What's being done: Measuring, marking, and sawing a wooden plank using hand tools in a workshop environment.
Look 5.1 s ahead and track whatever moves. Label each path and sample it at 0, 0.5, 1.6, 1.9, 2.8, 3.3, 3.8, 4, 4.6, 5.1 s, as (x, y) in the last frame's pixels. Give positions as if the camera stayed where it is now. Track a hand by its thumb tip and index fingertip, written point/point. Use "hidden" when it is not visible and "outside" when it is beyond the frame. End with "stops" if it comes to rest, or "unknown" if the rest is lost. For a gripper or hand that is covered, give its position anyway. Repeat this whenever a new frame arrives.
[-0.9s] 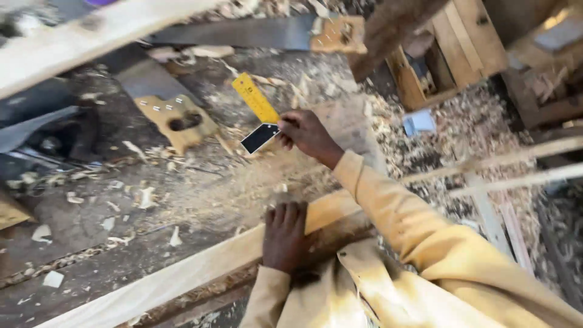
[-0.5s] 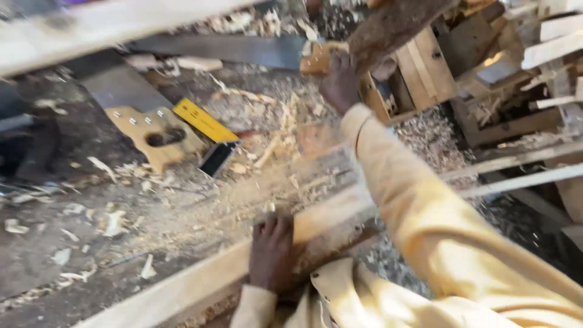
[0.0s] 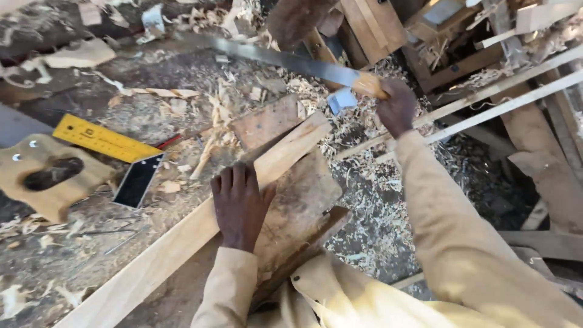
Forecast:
long hand saw with wooden handle: (296, 65) (380, 123) (417, 153) (419, 169) (385, 106) (377, 117) (407, 170) (380, 107) (392, 131) (399, 134)
long pale wooden plank: (187, 239) (224, 215) (268, 201) (264, 202) (240, 208) (229, 204) (234, 205) (237, 210) (244, 219) (240, 203)
left hand: (274, 186)/(247, 170) (308, 162)/(305, 122) (337, 145)/(337, 113) (335, 143)/(337, 112) (315, 154)/(292, 105) (313, 151)/(289, 101) (317, 154)/(287, 105) (315, 144)/(295, 96) (315, 155)/(291, 106) (318, 155)/(294, 103)
right hand: (377, 98)/(375, 92) (403, 192)/(400, 188) (429, 197)/(421, 185) (440, 214)/(428, 202) (391, 131)/(381, 113) (398, 154)/(383, 137) (425, 201)/(410, 186) (393, 117)/(377, 100) (396, 147)/(380, 128) (408, 164)/(385, 149)

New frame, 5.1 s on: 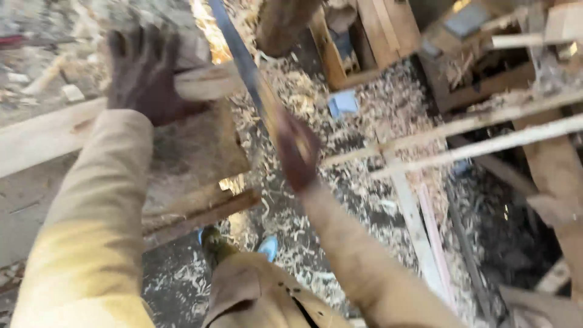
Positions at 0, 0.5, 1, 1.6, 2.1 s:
long hand saw with wooden handle: (246, 68) (288, 166) (263, 93) (249, 32) (243, 47)
long pale wooden plank: (56, 133) (61, 137) (54, 139) (35, 120) (46, 145)
left hand: (211, 115)/(174, 36) (208, 114)/(170, 44) (180, 118)/(105, 85) (174, 114)/(113, 89) (176, 110)/(118, 88)
right hand: (288, 132)/(276, 113) (328, 228)/(318, 209) (299, 156)/(294, 139) (291, 112)/(287, 91) (281, 92)/(277, 72)

